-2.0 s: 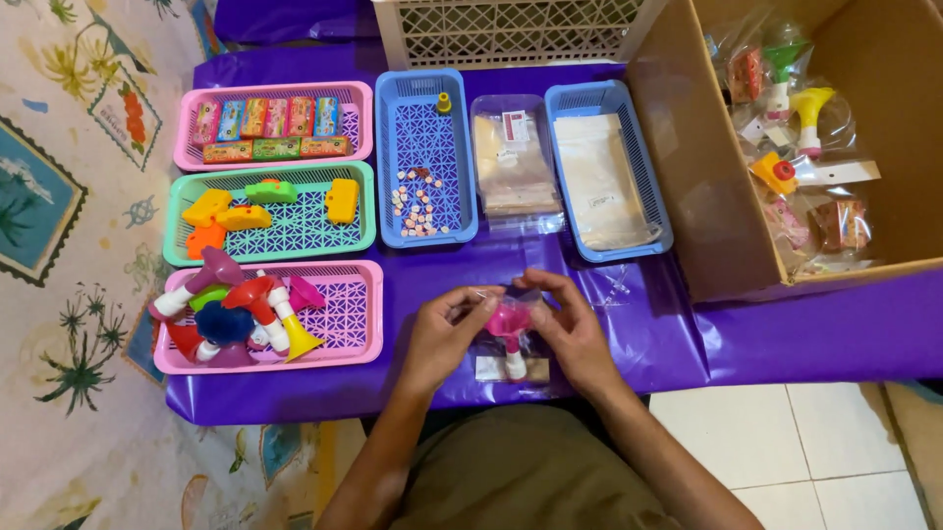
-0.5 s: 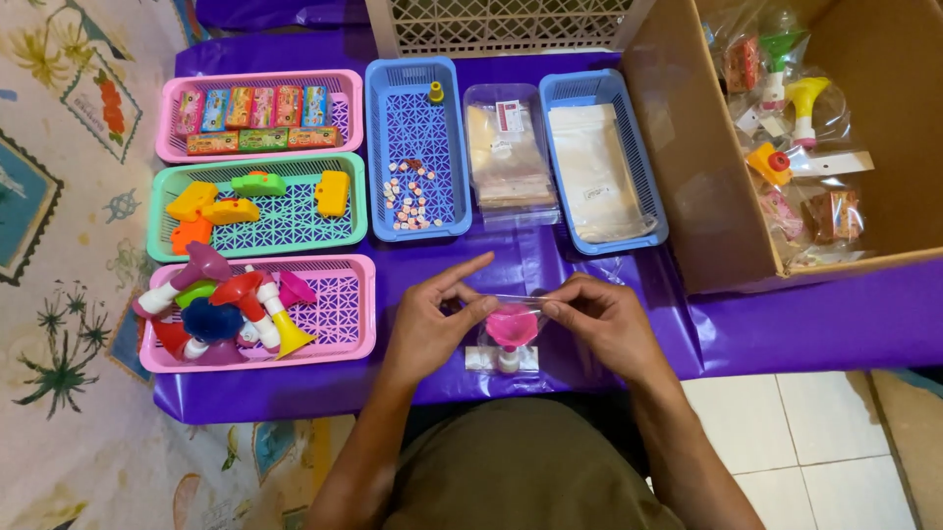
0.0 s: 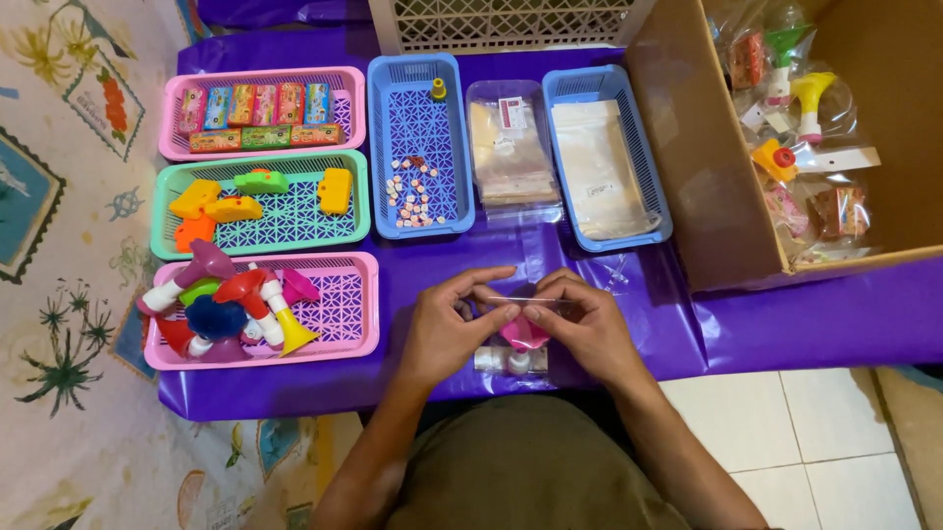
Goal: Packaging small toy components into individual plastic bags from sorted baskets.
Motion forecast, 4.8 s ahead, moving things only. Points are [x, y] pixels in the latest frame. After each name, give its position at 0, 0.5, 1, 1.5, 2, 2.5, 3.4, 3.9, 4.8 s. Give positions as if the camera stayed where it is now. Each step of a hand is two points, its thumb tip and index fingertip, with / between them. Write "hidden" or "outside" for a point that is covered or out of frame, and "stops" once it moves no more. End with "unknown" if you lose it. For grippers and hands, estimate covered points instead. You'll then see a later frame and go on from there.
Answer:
pink toy horn in clear bag: [522, 339] [526, 340] [525, 344] [525, 342] [533, 344] [535, 317] [534, 297] stops
left hand: [516, 316]/[513, 273] [511, 319]/[512, 273] [509, 326]/[508, 277] [502, 319]/[501, 271] [511, 313]/[510, 280] [477, 287]/[470, 260] [446, 284]/[453, 260] [460, 282]/[468, 272] [467, 286]/[475, 276]
right hand: [526, 313]/[530, 311] [535, 317]/[536, 294] [535, 327]/[539, 320] [588, 280]/[575, 293] [569, 353]/[528, 290] [527, 346]/[529, 333] [571, 327]/[578, 294] [574, 324]/[589, 313] [582, 314]/[596, 305]

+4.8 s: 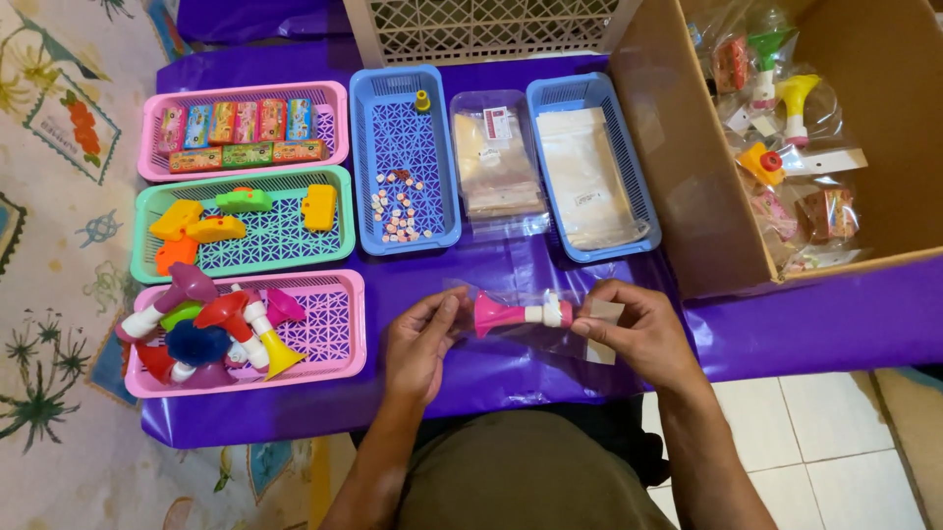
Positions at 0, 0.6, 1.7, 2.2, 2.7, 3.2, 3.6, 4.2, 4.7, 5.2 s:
pink toy horn in clear bag: [523, 314] [523, 309] [810, 150] [788, 126] [751, 158] stops
left hand: [452, 301]/[461, 290] [471, 311]/[465, 280] [491, 313]/[483, 272] [491, 305]/[491, 279] [489, 301]/[490, 280] [484, 303]/[485, 278] [478, 296]/[482, 275] [456, 317]/[456, 291] stops
right hand: [569, 327]/[583, 317] [560, 325]/[568, 285] [835, 181]/[882, 176] [796, 155]/[817, 134] [752, 179]/[753, 175] [620, 208]/[610, 197] [513, 211]/[507, 205] [513, 204]/[508, 198] [499, 252]/[495, 207] [509, 206]/[505, 202]

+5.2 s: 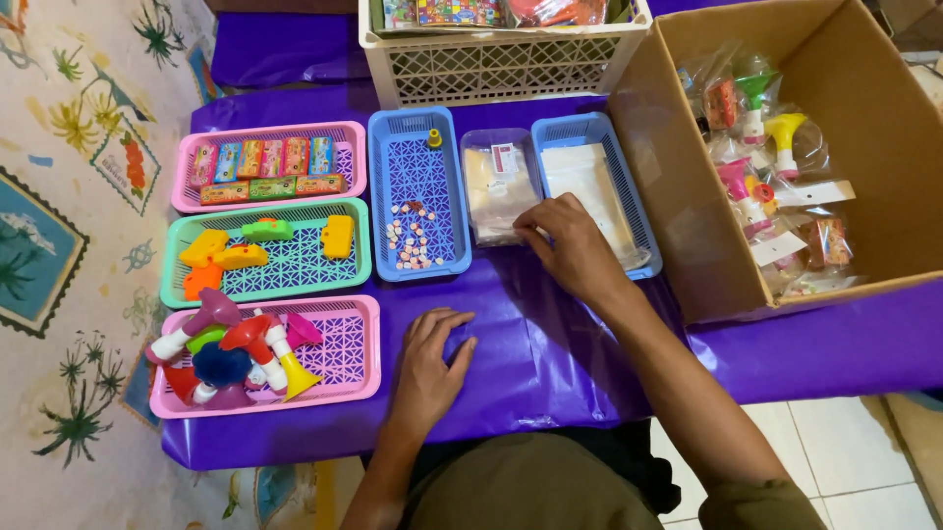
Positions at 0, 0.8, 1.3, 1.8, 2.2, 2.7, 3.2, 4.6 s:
empty clear plastic bag: hidden [526, 289] [522, 314] [501, 326] [483, 338] [476, 338] [461, 335] [465, 329]
yellow toy camera with red lens: [240, 256] [240, 256] [240, 256] [240, 256] [240, 256] [240, 256] [240, 256] [401, 292]
left hand: [471, 343]/[472, 319] [471, 324]/[456, 282] [496, 339]/[502, 312] [485, 348]/[485, 344] [461, 360]/[432, 314] [459, 359]/[471, 329] [418, 342]/[401, 300] [377, 320]/[350, 272]
right hand: [519, 233]/[515, 230] [542, 291]/[546, 272] [548, 326]/[546, 321] [528, 343]/[531, 326] [505, 346]/[517, 303] [493, 335]/[501, 321] [446, 299]/[433, 305] [397, 303]/[383, 281]

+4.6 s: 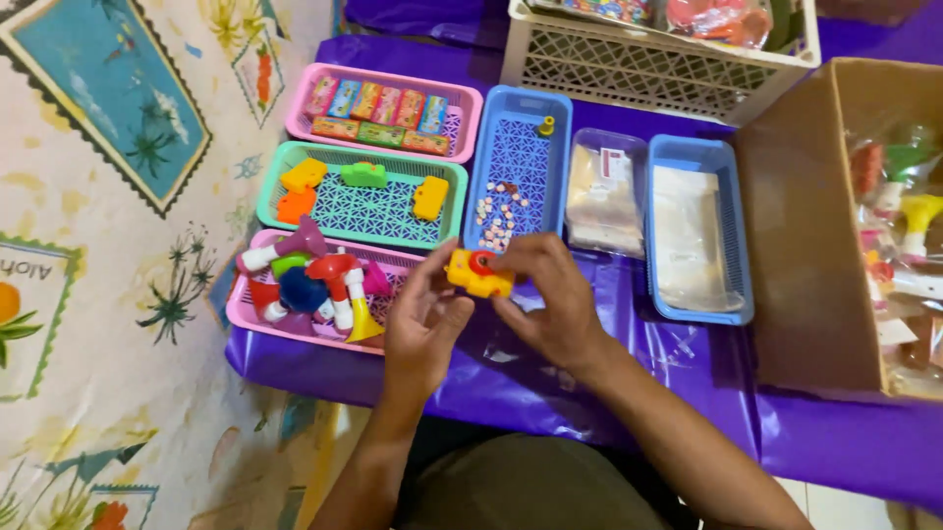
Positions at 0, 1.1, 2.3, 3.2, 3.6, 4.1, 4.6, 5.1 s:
yellow toy camera with red lens: [480, 274] [579, 354] [597, 357] [609, 357] [613, 361] [610, 357] [605, 359] [603, 359]
left hand: [472, 300]/[450, 243] [569, 347]/[590, 303] [595, 363]/[601, 325] [607, 384]/[599, 336] [609, 387]/[598, 345] [606, 382]/[598, 339] [607, 388]/[603, 337] [606, 380]/[604, 332]
right hand: [491, 287]/[489, 263] [598, 374]/[609, 339] [610, 376]/[628, 350] [621, 379]/[633, 348] [619, 383]/[642, 356] [619, 380]/[635, 350] [615, 384]/[626, 348] [608, 379]/[623, 345]

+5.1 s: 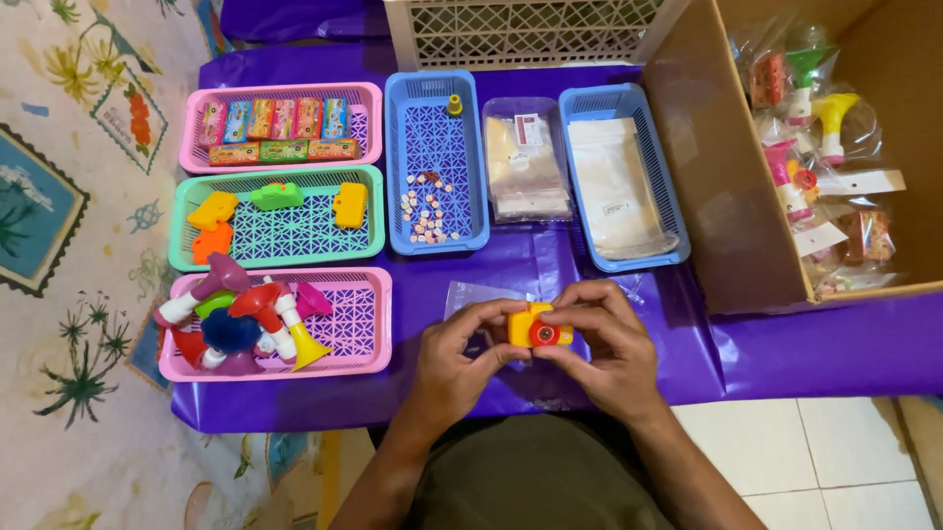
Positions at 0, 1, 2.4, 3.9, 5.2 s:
right hand: [537, 347]/[545, 311] [536, 344]/[550, 312] [544, 345]/[544, 309] [536, 351]/[560, 324] [540, 354]/[550, 319]

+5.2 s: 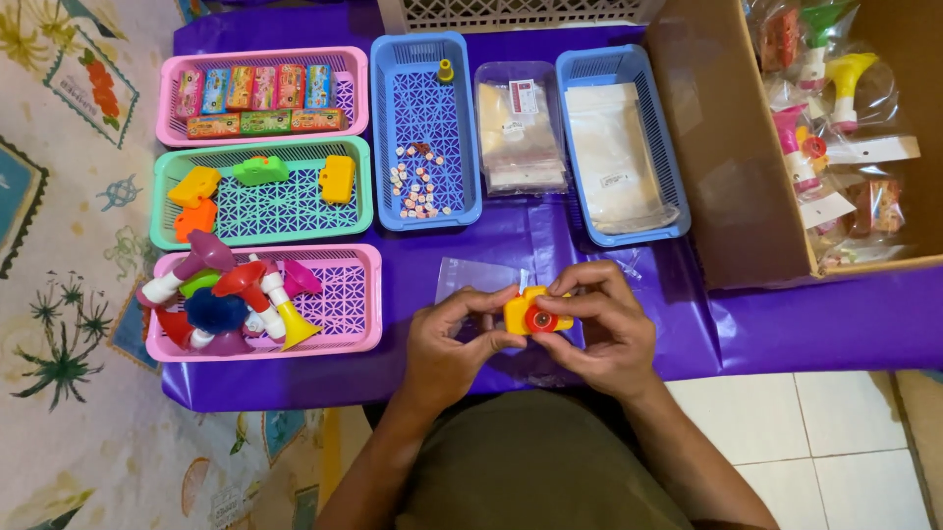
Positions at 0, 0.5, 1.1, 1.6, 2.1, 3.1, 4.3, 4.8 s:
left hand: [527, 338]/[511, 291] [517, 328]/[499, 279] [517, 333]/[504, 285] [513, 331]/[500, 282] [524, 321]/[516, 284] [513, 319]/[504, 283] [524, 334]/[526, 308] [528, 338]/[521, 311]
right hand: [531, 334]/[542, 297] [564, 322]/[557, 274] [561, 304]/[553, 289] [554, 312]/[552, 290] [564, 300]/[563, 291] [546, 327]/[552, 286] [535, 337]/[537, 316] [560, 314]/[542, 306]

